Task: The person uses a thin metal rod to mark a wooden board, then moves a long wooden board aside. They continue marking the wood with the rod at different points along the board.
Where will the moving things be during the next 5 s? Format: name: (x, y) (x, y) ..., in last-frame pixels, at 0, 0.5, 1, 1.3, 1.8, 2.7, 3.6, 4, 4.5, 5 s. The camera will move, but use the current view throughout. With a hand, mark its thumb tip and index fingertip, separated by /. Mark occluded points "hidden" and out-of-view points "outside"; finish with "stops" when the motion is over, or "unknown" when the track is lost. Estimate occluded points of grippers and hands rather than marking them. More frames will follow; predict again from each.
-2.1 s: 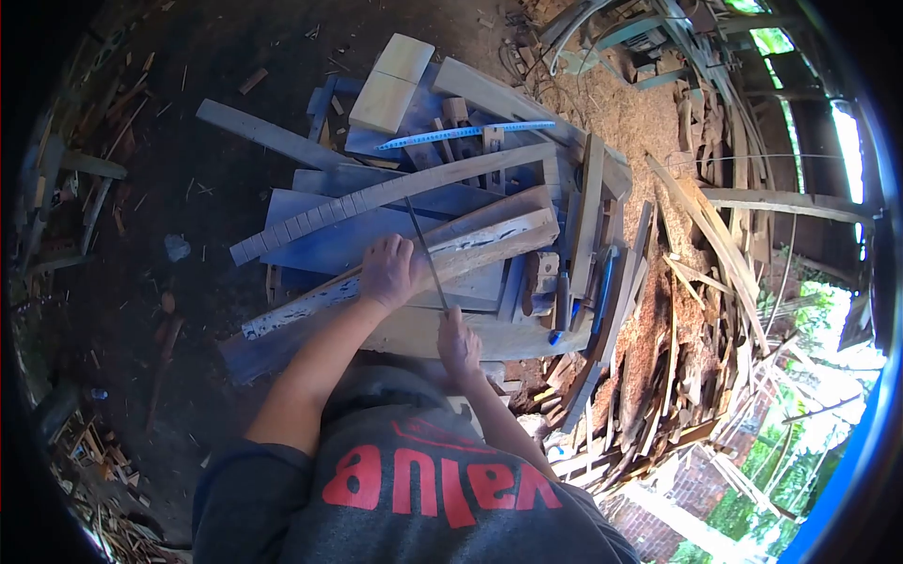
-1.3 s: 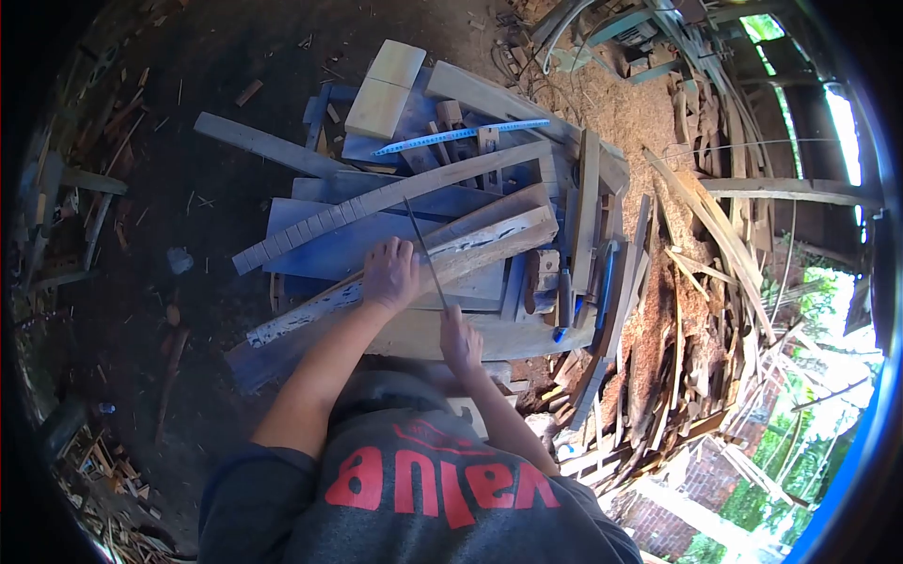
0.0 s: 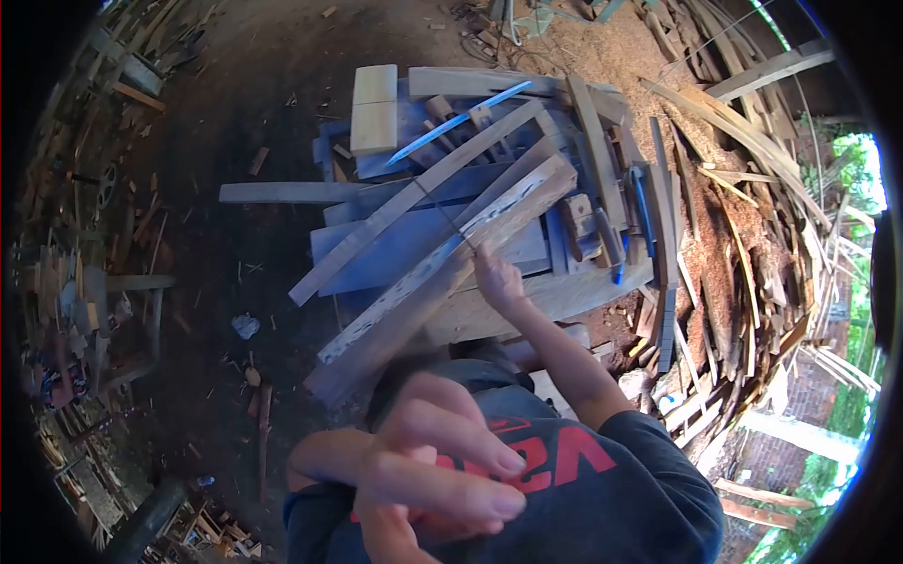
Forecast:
thin metal rod (saw blade): (442, 210) (442, 209) (444, 209) (450, 206) (462, 226) (451, 218) (461, 232) (464, 241) (458, 224) (452, 221)
left hand: (504, 521)/outside (467, 559)/outside (505, 461)/(523, 455) (448, 326)/(438, 323) (454, 260)/(446, 238) (449, 247)/(446, 243) stops
right hand: (474, 263)/(481, 257) (472, 261)/(481, 258) (471, 260)/(480, 257) (471, 259)/(478, 256) (495, 279)/(502, 278) (474, 263)/(479, 261) (488, 276)/(490, 271) (496, 288)/(497, 283) (484, 268)/(486, 265) (477, 263)/(482, 260)

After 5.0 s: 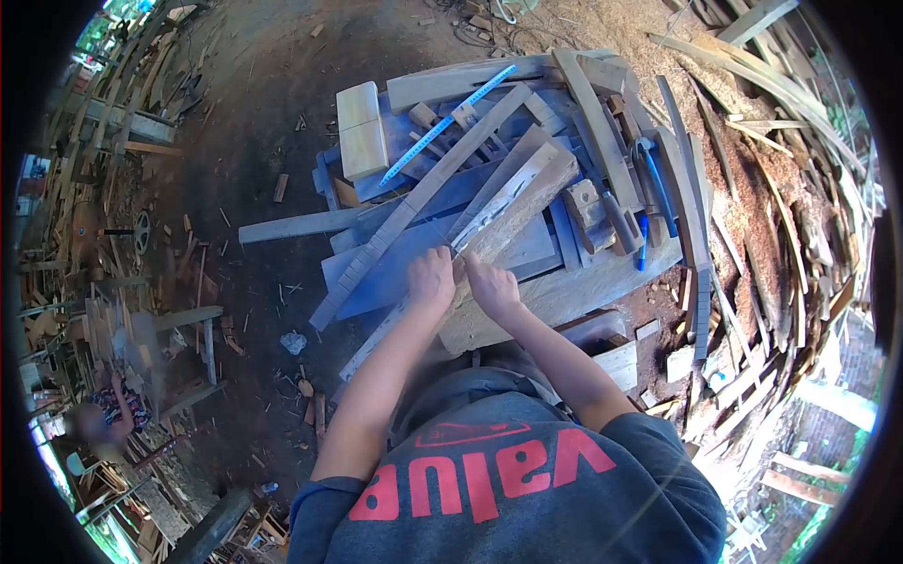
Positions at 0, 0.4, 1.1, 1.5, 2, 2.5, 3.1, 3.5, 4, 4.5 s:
thin metal rod (saw blade): (443, 235) (449, 239) (455, 253) (453, 253) (459, 255) (457, 253) (441, 237) (444, 239) (441, 236) (446, 242)
right hand: (475, 274)/(479, 271) (481, 281)/(483, 274) (490, 291)/(491, 284) (490, 293)/(490, 287) (498, 294)/(496, 287) (500, 300)/(498, 293) (476, 275)/(472, 263) (478, 279)/(476, 269) (472, 271)/(472, 264) (478, 282)/(475, 267)

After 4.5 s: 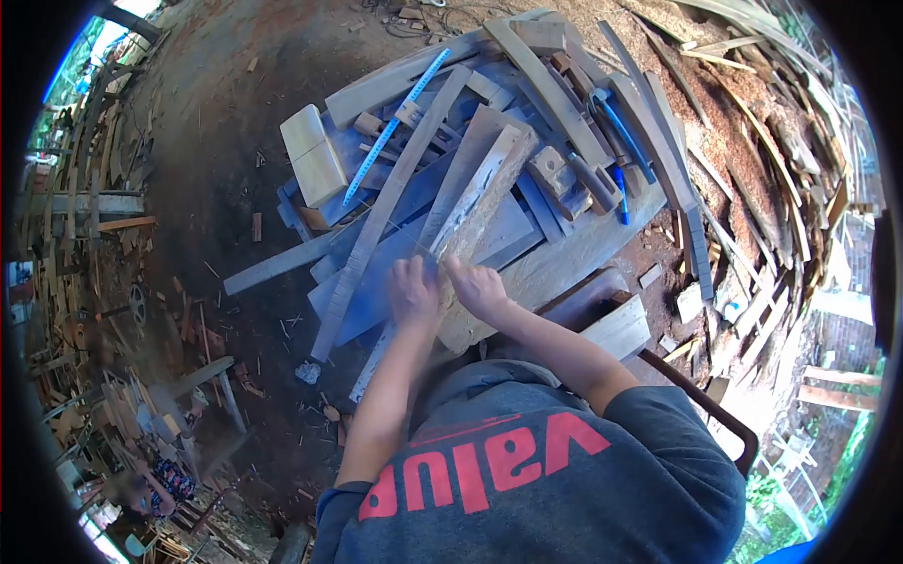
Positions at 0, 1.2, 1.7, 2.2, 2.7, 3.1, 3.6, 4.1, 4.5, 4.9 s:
thin metal rod (saw blade): (419, 247) (432, 254) (423, 249) (419, 244) (418, 246) (418, 245) (503, 258) (511, 241) (503, 234) (482, 232)
long wooden strip with flaking white paint: (427, 262) (426, 264) (425, 264) (424, 262) (425, 262) (423, 263) (423, 268) (415, 287) (397, 329) (400, 325)
left hand: (434, 271)/(422, 262) (432, 271)/(421, 259) (433, 269)/(421, 258) (434, 270)/(421, 257) (433, 272)/(422, 261) (433, 271)/(422, 258) (433, 270)/(420, 256) (421, 295)/(421, 273) (402, 340)/(390, 324) (423, 304)/(405, 289)
right hand: (461, 279)/(454, 265) (485, 296)/(481, 286) (467, 283)/(467, 275) (457, 273)/(453, 264) (448, 272)/(452, 264) (448, 270)/(449, 261) (544, 315)/(551, 310) (547, 302)/(553, 296) (542, 287)/(548, 283) (523, 280)/(529, 274)

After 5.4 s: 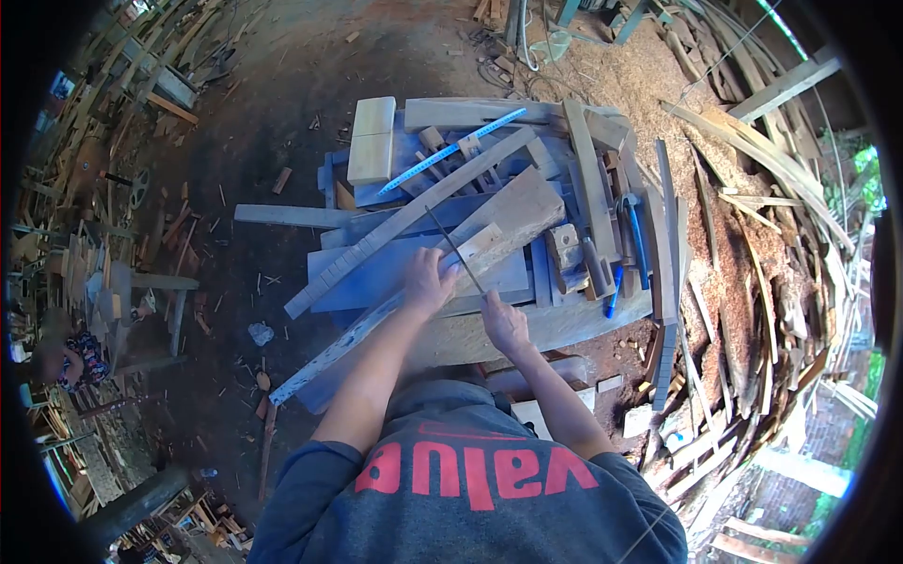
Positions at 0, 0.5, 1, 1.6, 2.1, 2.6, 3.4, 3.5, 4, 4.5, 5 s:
thin metal rod (saw blade): (456, 251) (442, 231) (438, 229) (443, 239) (438, 229) (521, 325) (466, 264) (457, 247) (456, 244) (460, 261) (458, 260)
left hand: (455, 270)/(444, 256) (451, 268)/(441, 258) (446, 252)/(438, 253) (429, 244)/(423, 251) stops
right hand: (482, 304)/(491, 303) (468, 284)/(476, 281) (465, 281)/(476, 280) (473, 290)/(482, 289) (468, 283)/(475, 282) (532, 378)/(539, 379) (485, 320)/(494, 319) (478, 300)/(487, 301) (490, 292)/(498, 290) (490, 312)/(501, 311) (486, 312)/(495, 310)

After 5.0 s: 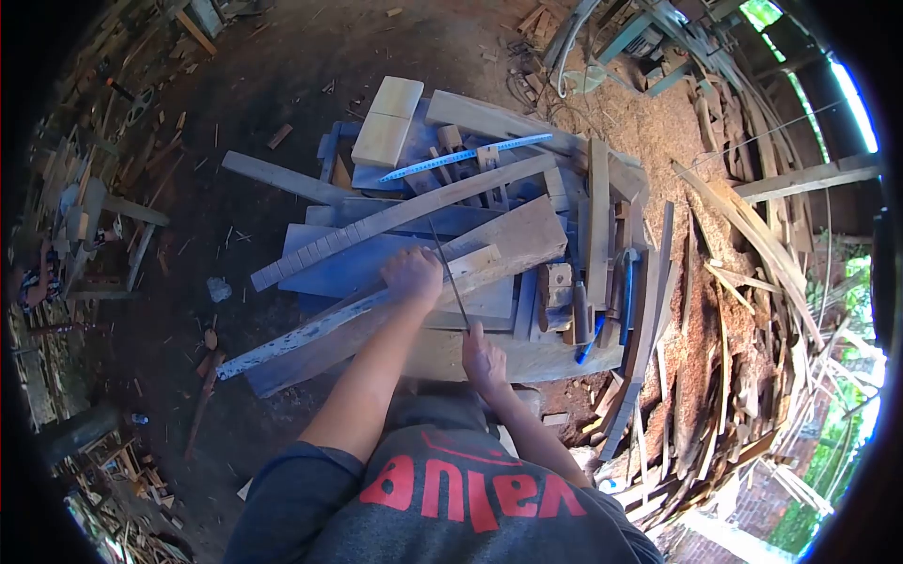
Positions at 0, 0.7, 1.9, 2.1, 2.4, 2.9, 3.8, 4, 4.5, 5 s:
thin metal rod (saw blade): (449, 274) (435, 236) (453, 262) (444, 267) (434, 245) (435, 247) (437, 252) (440, 258) (432, 238) (427, 232)
right hand: (465, 334)/(474, 335) (451, 298)/(460, 298) (468, 327)/(478, 329) (464, 329)/(473, 329) (456, 308)/(462, 305) (456, 304)/(464, 304) (456, 311)/(467, 314) (458, 315)/(467, 318) (453, 296)/(463, 299) (449, 294)/(460, 296)

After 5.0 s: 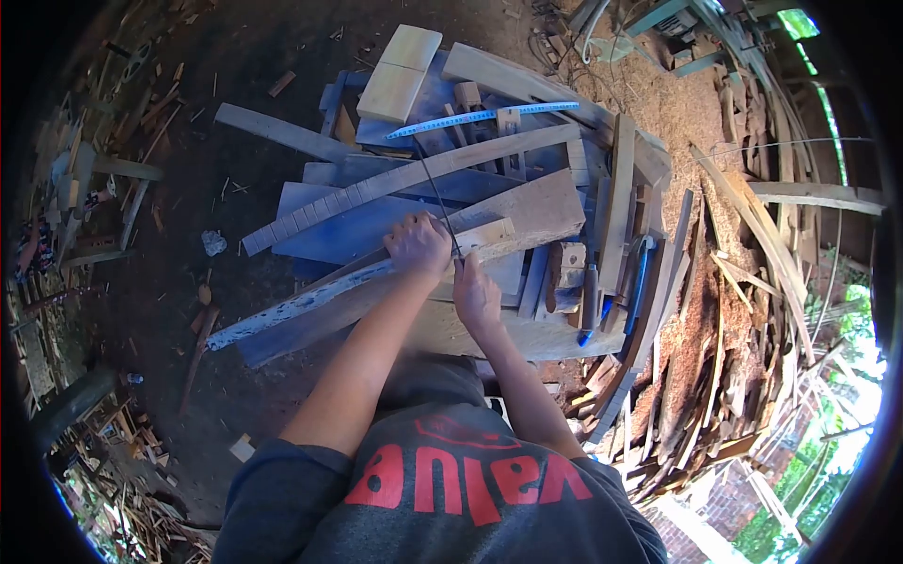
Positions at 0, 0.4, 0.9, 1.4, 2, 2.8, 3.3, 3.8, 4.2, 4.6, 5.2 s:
thin metal rod (saw blade): (437, 199) (439, 200) (447, 213) (453, 228) (481, 302) (488, 238) (485, 229) (487, 239) (484, 231) (482, 221) (486, 239)
long wooden strip with flaking white paint: (357, 281) (357, 280) (359, 281) (357, 280) (354, 279) (366, 280) (386, 274) (391, 272) (386, 274) stops
left hand: (431, 220)/(424, 223) (430, 220)/(423, 222) (431, 221)/(424, 221) (431, 220)/(426, 222) (431, 220)/(424, 221) (483, 249)/(473, 228) stops
right hand: (457, 269)/(468, 271) (461, 271)/(469, 275) (462, 274)/(472, 278) (467, 293)/(476, 298) (496, 357)/(503, 360) (500, 300)/(508, 304) (495, 286)/(503, 287) (500, 297)/(507, 297) (499, 294)/(504, 294) (491, 275)/(498, 276) (497, 300)/(505, 301)

